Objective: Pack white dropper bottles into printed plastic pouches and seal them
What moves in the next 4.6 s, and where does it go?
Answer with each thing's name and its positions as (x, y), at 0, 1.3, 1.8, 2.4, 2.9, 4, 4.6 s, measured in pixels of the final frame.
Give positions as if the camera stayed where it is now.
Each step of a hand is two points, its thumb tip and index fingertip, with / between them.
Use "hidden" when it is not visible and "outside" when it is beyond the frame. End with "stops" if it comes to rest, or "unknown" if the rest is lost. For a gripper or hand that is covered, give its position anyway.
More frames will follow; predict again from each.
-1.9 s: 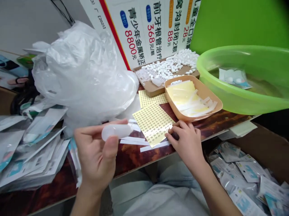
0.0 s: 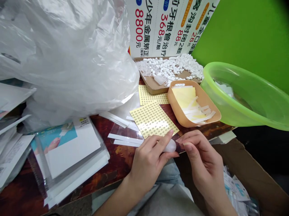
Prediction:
white dropper bottle: (169, 146) (170, 146) (168, 148) (168, 151) stops
left hand: (176, 153)/(174, 131) (174, 155)/(177, 136) (177, 158)/(171, 134) (182, 162)/(172, 146) (181, 166)/(173, 147) (180, 162)/(174, 147) (175, 158)/(174, 147)
right hand: (186, 142)/(182, 151) (179, 136)/(177, 140) (180, 146)/(178, 156) (182, 155)/(177, 160) (179, 158)/(173, 161) (180, 168)/(174, 160) (172, 162)/(171, 153)

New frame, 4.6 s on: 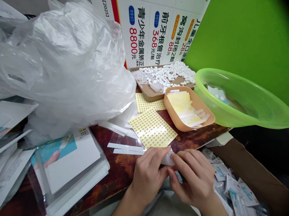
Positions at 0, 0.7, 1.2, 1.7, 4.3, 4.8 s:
white dropper bottle: (168, 158) (165, 158) (150, 167) (67, 205) hidden hidden
left hand: (174, 163)/(172, 152) (179, 169)/(173, 153) (156, 177)/(155, 154) outside/(60, 187) unknown
right hand: (172, 168)/(169, 159) (170, 149)/(174, 161) (165, 143)/(167, 156) (144, 87)/(148, 83) unknown

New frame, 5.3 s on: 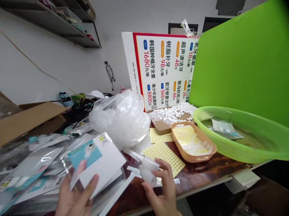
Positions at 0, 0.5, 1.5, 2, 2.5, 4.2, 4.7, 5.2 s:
white dropper bottle: (146, 175) (164, 182) (143, 161) (146, 167) (151, 159) hidden hidden hidden
white dropper bottle: (150, 164) (165, 166) (148, 151) (152, 157) (158, 152) hidden hidden hidden
printed plastic pouch: (116, 165) (131, 158) (128, 155) (149, 156) (159, 158) hidden (164, 175) (160, 176)
white adhesive backing strip: hidden (158, 175) (157, 159) (163, 177) (193, 193) hidden (167, 149) (166, 157)
right hand: (147, 184)/(152, 177) (173, 190)/(176, 184) (150, 173)/(152, 164) (151, 176)/(153, 165) (167, 191)/(159, 171) unknown

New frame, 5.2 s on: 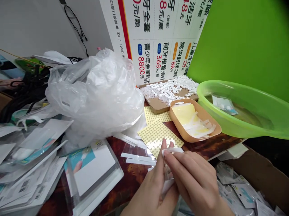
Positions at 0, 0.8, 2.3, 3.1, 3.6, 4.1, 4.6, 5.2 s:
printed plastic pouch: (168, 177) (165, 188) (157, 195) (170, 203) (168, 214) outside outside outside
white adhesive backing strip: (173, 150) (224, 121) (194, 119) stops
left hand: (178, 181)/(166, 141) (160, 167)/(155, 146) (150, 171)/(151, 170) (158, 181)/(161, 178) (150, 180)/(155, 177) (143, 180)/(146, 175) (137, 195)/(139, 203) (135, 196)/(141, 206)
right hand: (174, 170)/(166, 156) (229, 118)/(230, 120) (163, 169)/(161, 165) (174, 184)/(167, 166) (170, 176)/(163, 172) (170, 176)/(165, 175) (174, 185)/(180, 194) (178, 189)/(186, 208)

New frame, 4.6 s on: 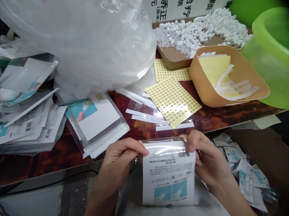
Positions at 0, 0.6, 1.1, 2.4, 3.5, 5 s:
printed plastic pouch: (168, 174) (168, 174) (166, 171) (181, 147) (173, 148) (198, 139)
left hand: (142, 148)/(145, 156) (140, 148)/(146, 158) (151, 151)/(140, 156) (205, 132)/(200, 133) (180, 118)/(184, 134) (209, 142)/(198, 145)
right hand: (186, 144)/(194, 153) (191, 149)/(201, 167) (204, 149)/(201, 141) (213, 137)/(208, 145) (195, 135)/(191, 139) (219, 120)/(212, 128)

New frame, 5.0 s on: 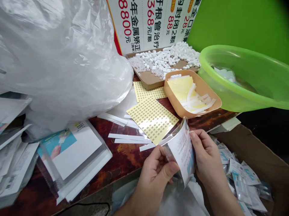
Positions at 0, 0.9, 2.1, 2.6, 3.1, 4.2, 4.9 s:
printed plastic pouch: (181, 153) (179, 156) outside (242, 89) stops
left hand: (179, 160)/(175, 162) (177, 144)/(179, 158) unknown
right hand: (191, 133)/(189, 140) (189, 160)/(177, 147) outside (174, 132)/(167, 126) (162, 128)/(159, 122) (168, 130)/(167, 129) (168, 131)/(165, 130)

